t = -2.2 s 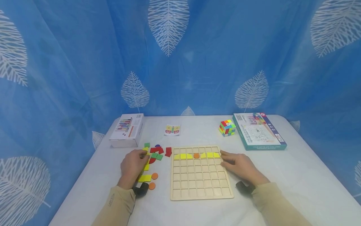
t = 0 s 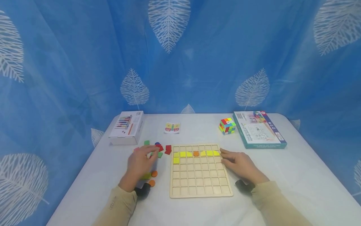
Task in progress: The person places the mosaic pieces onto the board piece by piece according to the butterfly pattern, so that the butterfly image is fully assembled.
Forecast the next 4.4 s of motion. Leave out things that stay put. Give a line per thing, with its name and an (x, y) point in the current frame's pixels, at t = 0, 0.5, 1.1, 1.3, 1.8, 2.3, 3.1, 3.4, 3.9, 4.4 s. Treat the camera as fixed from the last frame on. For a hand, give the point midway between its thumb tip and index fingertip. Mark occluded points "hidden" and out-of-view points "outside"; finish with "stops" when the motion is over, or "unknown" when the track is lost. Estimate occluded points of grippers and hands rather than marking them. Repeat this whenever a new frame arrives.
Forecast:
orange round tile: (155, 174) (155, 173) (164, 169) (175, 165) (184, 162) stops
yellow square tile: (145, 165) (145, 165) (145, 165) (145, 165) (145, 165) (145, 165) (145, 165) (151, 164) (157, 165) (184, 161)
left hand: (159, 153) (157, 173) (167, 173) (178, 168) (187, 167) (186, 169) (148, 167) (154, 167) (158, 168) (183, 165)

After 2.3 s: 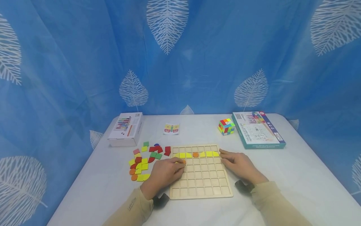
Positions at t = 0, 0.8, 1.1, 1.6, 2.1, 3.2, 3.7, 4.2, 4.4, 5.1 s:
yellow square tile: (145, 166) (145, 166) (151, 165) (156, 166) (183, 161) (190, 161) stops
green square tile: (153, 154) (153, 154) (153, 154) (153, 154) (153, 154) (153, 154) (157, 156) (158, 154) (163, 152) (198, 161)
left hand: (186, 170) (148, 168) (153, 169) (158, 169) (183, 166) (157, 157) (157, 158) (157, 155) (164, 153) (199, 163)

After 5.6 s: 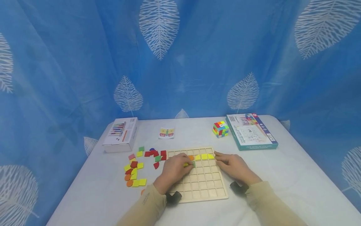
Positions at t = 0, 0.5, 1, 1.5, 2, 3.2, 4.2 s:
orange round tile: (143, 192) (143, 192) (143, 192) (143, 192) (143, 192) (143, 192) (152, 172)
left hand: (194, 167) (198, 178) (191, 197) (189, 191) (145, 166) (149, 168) (155, 172)

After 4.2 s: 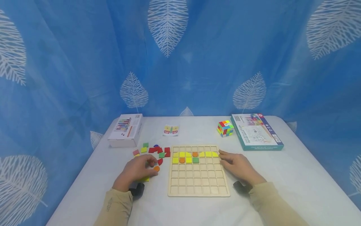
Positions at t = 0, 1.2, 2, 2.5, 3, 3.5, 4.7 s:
yellow square tile: (146, 161) (146, 161) (151, 159) (167, 156) (192, 150) (203, 160) (204, 160)
left hand: (159, 169) (149, 159) (151, 161) (167, 158) (193, 154) (203, 163) (205, 166)

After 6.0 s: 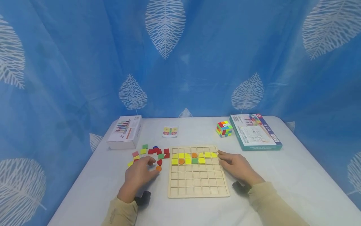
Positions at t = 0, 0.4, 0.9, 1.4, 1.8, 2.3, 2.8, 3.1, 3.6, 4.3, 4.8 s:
orange round tile: (159, 169) (160, 168) (167, 163) (184, 160) (203, 154) (209, 160) stops
left hand: (158, 168) (161, 170) (168, 166) (185, 162) (205, 156) (212, 162) (212, 164) (212, 163) (174, 155) (143, 155) (144, 155)

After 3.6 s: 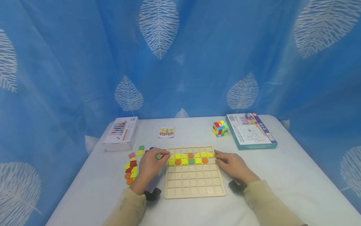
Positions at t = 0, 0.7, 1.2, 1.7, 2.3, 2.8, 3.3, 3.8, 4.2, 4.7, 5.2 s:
yellow square tile: (140, 153) (140, 153) (142, 153) (145, 151) (168, 148) (203, 149) (213, 159) stops
left hand: (170, 155) (139, 156) (140, 157) (144, 154) (168, 151) (202, 153) (212, 162) (212, 160) (182, 151) (133, 156) (124, 167)

